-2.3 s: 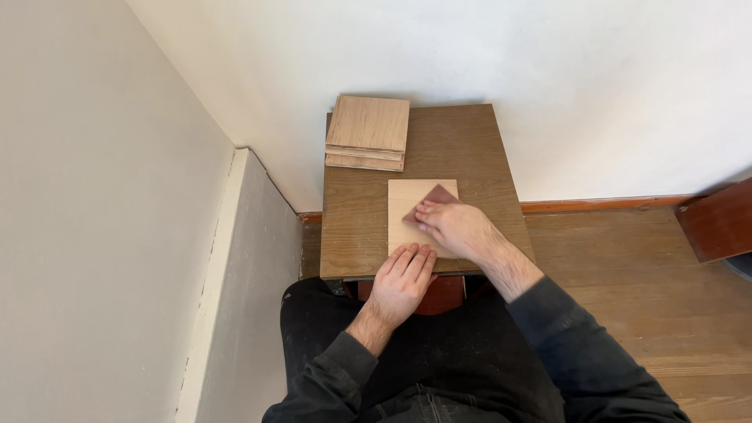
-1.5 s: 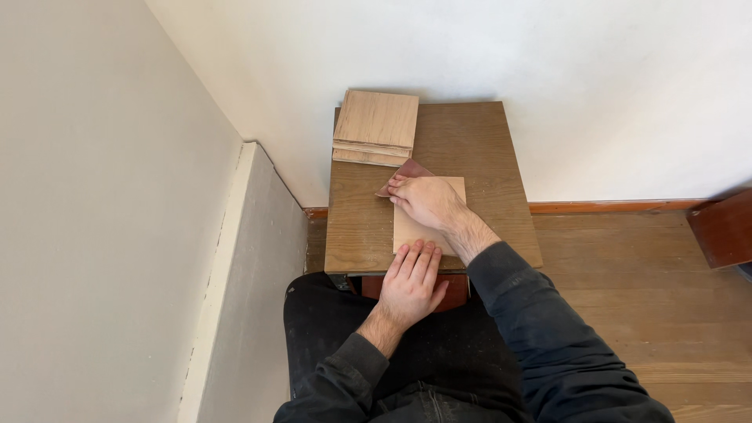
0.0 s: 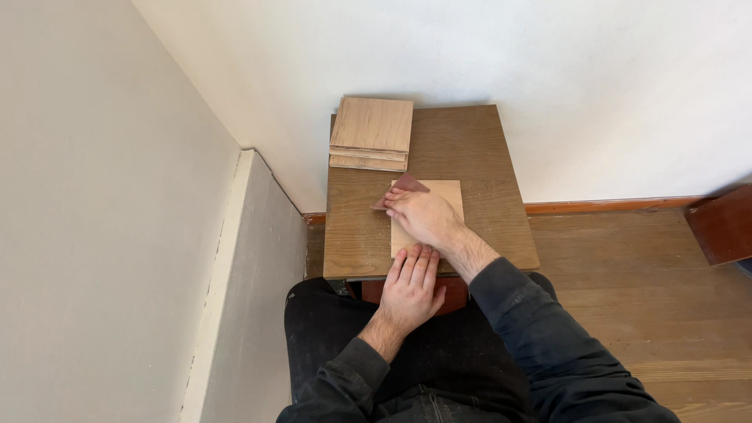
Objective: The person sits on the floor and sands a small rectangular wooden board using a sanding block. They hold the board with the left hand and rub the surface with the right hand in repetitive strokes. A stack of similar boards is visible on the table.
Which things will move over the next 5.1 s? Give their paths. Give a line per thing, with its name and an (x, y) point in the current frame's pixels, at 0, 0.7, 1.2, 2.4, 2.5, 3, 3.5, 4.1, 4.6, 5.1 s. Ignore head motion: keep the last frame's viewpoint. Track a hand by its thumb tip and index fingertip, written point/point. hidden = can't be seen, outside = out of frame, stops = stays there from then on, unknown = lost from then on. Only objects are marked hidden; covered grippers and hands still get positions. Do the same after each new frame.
reddish-brown sandpaper: (401, 195) (430, 182) (458, 213) (410, 183) (414, 190) (440, 194) (442, 216) (421, 182) (459, 232) (455, 182)
right hand: (391, 210)/(386, 201) (406, 191)/(413, 184) (440, 229)/(436, 217) (396, 197)/(395, 186) (400, 208)/(398, 196) (423, 211)/(421, 198) (425, 233)/(422, 219) (401, 197)/(401, 186) (444, 250)/(442, 234) (440, 192)/(440, 182)

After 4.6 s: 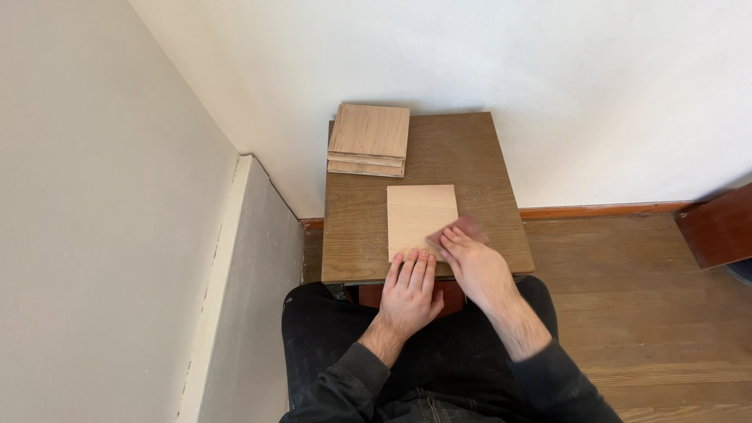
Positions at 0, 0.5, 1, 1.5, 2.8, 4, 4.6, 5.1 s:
reddish-brown sandpaper: (456, 236) (451, 187) (463, 248) (455, 197) (437, 188) (403, 193) (412, 187) (399, 228)
right hand: (442, 254)/(440, 239) (437, 197)/(437, 187) (448, 263)/(446, 249) (441, 210)/(439, 198) (418, 204)/(419, 192) (388, 208)/(390, 196) (395, 203)/(393, 192) (392, 251)/(386, 239)

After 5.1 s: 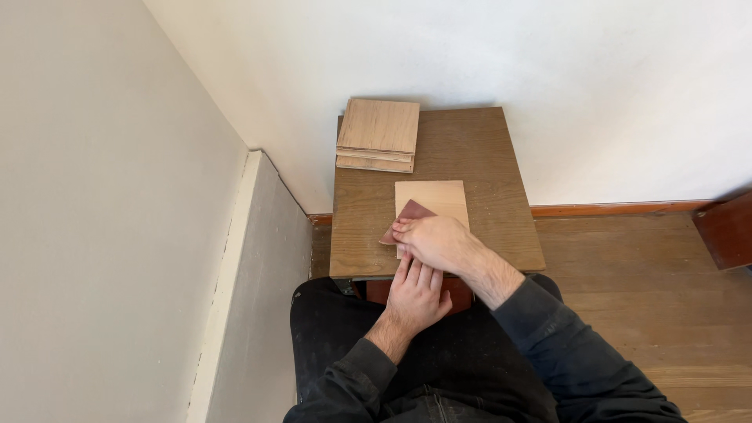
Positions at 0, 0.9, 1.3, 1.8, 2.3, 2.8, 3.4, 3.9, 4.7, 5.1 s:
reddish-brown sandpaper: (407, 224) (404, 204) (405, 234) (405, 205) (406, 192) (403, 211) (444, 211) (431, 210) (453, 196) (415, 182)
right hand: (399, 247)/(393, 235) (395, 221)/(393, 219) (399, 253)/(394, 248) (395, 224)/(390, 218) (397, 211)/(393, 207) (396, 231)/(391, 226) (434, 232)/(427, 223) (418, 232)/(415, 219) (434, 212)/(435, 199) (396, 193)/(397, 186)

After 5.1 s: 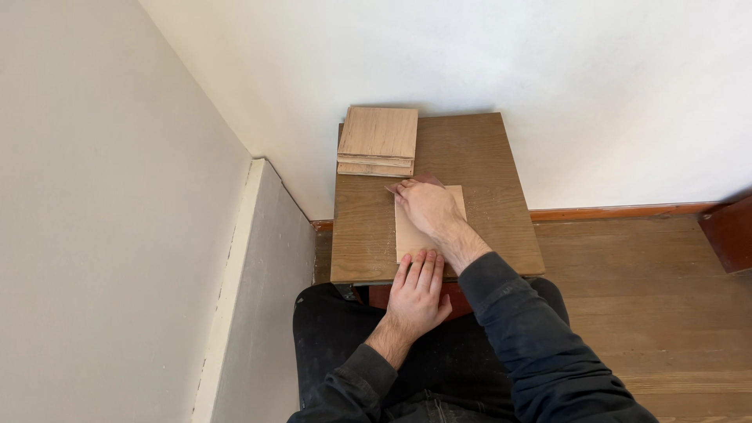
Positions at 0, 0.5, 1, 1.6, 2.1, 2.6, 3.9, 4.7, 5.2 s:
reddish-brown sandpaper: (415, 188) (415, 190) (460, 210) (467, 242) (448, 197) (465, 243) (445, 233) (453, 247) (458, 240)
left hand: (444, 296)/(442, 257) (444, 295)/(442, 257) (445, 293)/(442, 256) (450, 296)/(443, 257) (446, 293)/(442, 256) (413, 238)/(410, 219) (407, 227)/(400, 205) stops
right hand: (396, 199)/(397, 192) (399, 202)/(400, 194) (441, 219)/(444, 206) (449, 256)/(449, 241) (431, 214)/(433, 199) (450, 264)/(449, 245) (426, 252)/(425, 238) (435, 269)/(433, 254) (439, 262)/(438, 248)

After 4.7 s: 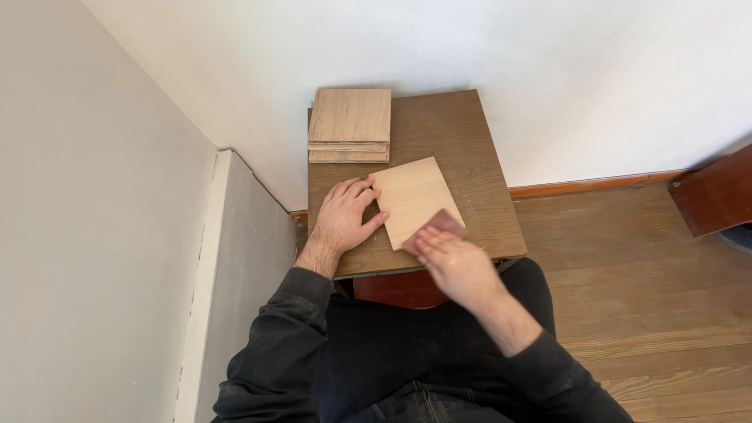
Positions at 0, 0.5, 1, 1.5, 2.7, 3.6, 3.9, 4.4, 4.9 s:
reddish-brown sandpaper: (434, 234) (439, 226) (433, 230) (441, 228) (424, 237) (460, 224) (442, 228) (429, 195) (434, 205)
left hand: (387, 216)/(379, 195) (387, 216)/(378, 196) (387, 216)/(377, 195) (387, 216)/(378, 195) (388, 217)/(378, 195) (386, 216)/(377, 195) (386, 216)/(377, 195) (375, 207)/(377, 198) (372, 208)/(377, 197)
right hand: (417, 257)/(414, 242) (421, 250)/(419, 236) (417, 254)/(415, 240) (421, 251)/(421, 237) (407, 259)/(407, 244) (432, 241)/(434, 226) (420, 249)/(420, 235) (408, 214)/(408, 198) (416, 224)/(413, 210)

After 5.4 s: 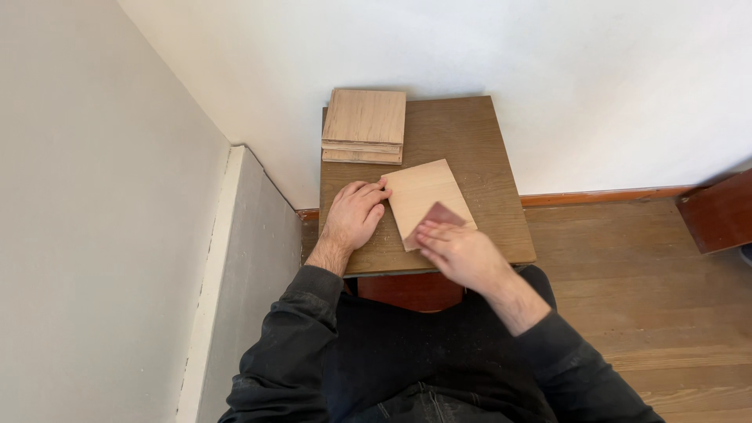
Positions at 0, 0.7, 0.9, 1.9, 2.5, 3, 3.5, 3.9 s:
reddish-brown sandpaper: (434, 227) (437, 236) (442, 203) (416, 231) (418, 183) (452, 199) (468, 210) (455, 228)
left hand: (381, 206)/(389, 196) (380, 209)/(388, 197) (380, 209)/(388, 197) (379, 209)/(388, 198) (378, 210)/(387, 198) (399, 218)/(391, 194) (398, 218)/(390, 194) (401, 235)/(390, 206)
right hand: (420, 251)/(414, 237) (421, 260)/(418, 244) (420, 223)/(420, 207) (400, 256)/(397, 241) (401, 199)/(401, 186) (430, 213)/(430, 198) (447, 225)/(448, 209) (437, 253)/(436, 234)

